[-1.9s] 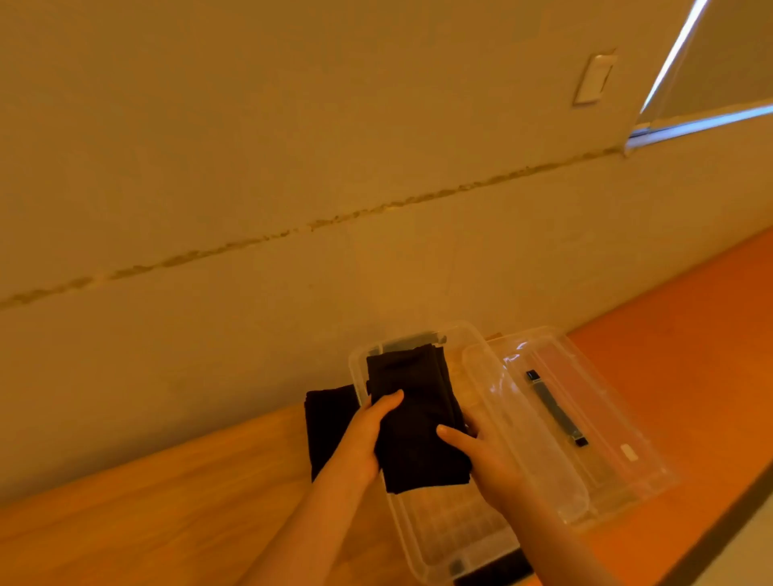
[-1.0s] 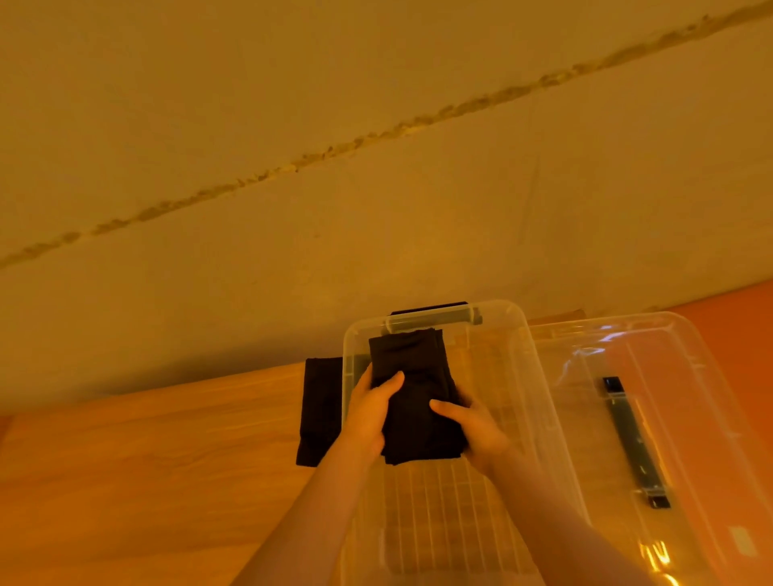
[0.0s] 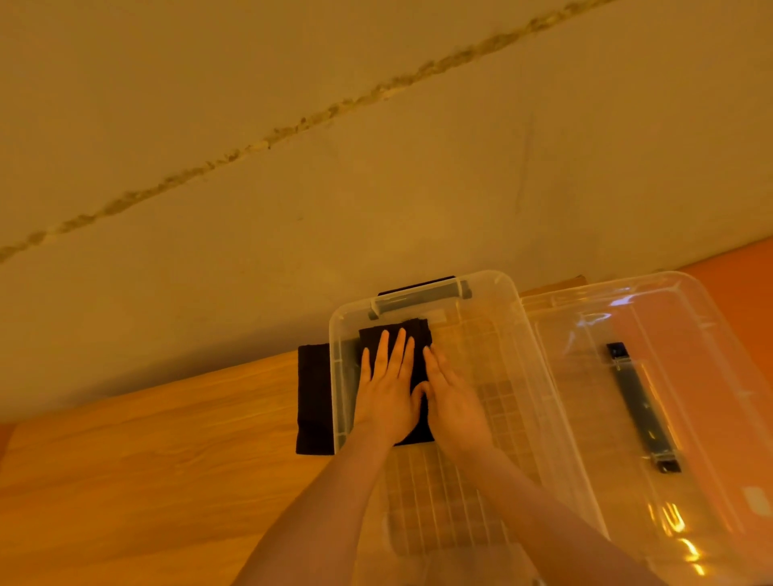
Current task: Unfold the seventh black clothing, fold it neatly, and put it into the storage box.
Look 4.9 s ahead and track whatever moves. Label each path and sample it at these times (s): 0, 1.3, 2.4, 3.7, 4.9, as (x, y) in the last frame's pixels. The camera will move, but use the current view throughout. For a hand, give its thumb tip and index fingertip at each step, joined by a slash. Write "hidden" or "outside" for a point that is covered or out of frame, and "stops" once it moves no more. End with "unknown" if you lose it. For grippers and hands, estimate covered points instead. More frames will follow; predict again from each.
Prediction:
folded black clothing: (319, 399) (319, 399) (319, 401) (380, 452) (472, 378)
left hand: (423, 376)/(407, 335) (398, 413)/(393, 353) (311, 385)/(317, 389) (367, 427)/(386, 432) (475, 393)/(425, 359)
right hand: (424, 380)/(426, 343) (418, 434)/(421, 393) (318, 427)/(335, 392) (381, 493)/(403, 432) (470, 341)/(492, 307)

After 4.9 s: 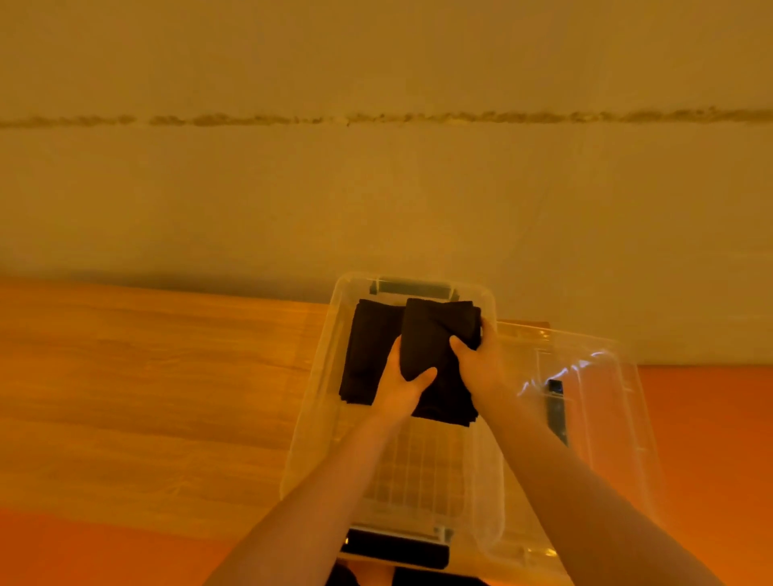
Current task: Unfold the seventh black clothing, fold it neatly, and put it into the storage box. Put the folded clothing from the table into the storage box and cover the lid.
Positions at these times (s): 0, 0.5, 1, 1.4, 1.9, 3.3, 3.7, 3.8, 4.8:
folded black clothing: (440, 360) (435, 361) (438, 365) (272, 337) stops
clear plastic storage box: (399, 417) (399, 417) (399, 417) (399, 417) (399, 417) (348, 393) (336, 386) (324, 391) (284, 377)
left hand: (440, 368)/(407, 333) (408, 341)/(403, 310) (401, 362)/(391, 320) (400, 361)/(392, 319) (408, 347)/(401, 309) (294, 397)/(289, 351) (225, 388)/(262, 326) (220, 392)/(259, 329) (232, 461)/(232, 420)
right hand: (449, 329)/(474, 312) (448, 340)/(472, 330) (429, 356)/(448, 324) (429, 345)/(448, 320) (418, 346)/(431, 330) (360, 320)/(370, 281) (273, 456)/(324, 401) (273, 461)/(324, 410) (449, 483)/(505, 468)

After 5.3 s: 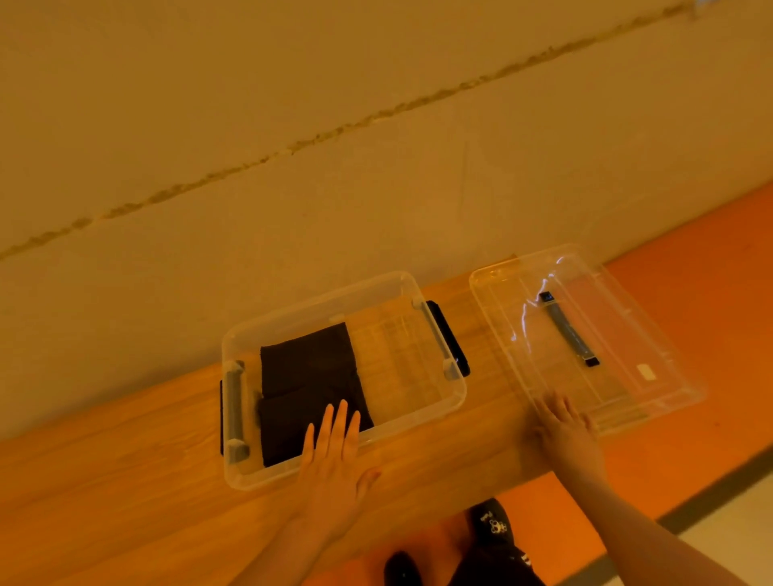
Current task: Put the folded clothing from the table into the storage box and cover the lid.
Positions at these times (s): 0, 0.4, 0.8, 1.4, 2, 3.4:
clear lid with black handle: (574, 335) (572, 310) (551, 227) (357, 339) (344, 361) (348, 373)
left hand: (373, 447)/(347, 423) (378, 450)/(354, 450) (365, 334)/(328, 294) (210, 335)/(206, 317) (218, 370)/(221, 365) (229, 375)/(233, 385)
right hand: (537, 422)/(538, 391) (591, 324)/(595, 331) (711, 132)/(694, 160) (439, 181)/(433, 206) (418, 300)/(409, 295) (419, 322)/(428, 323)

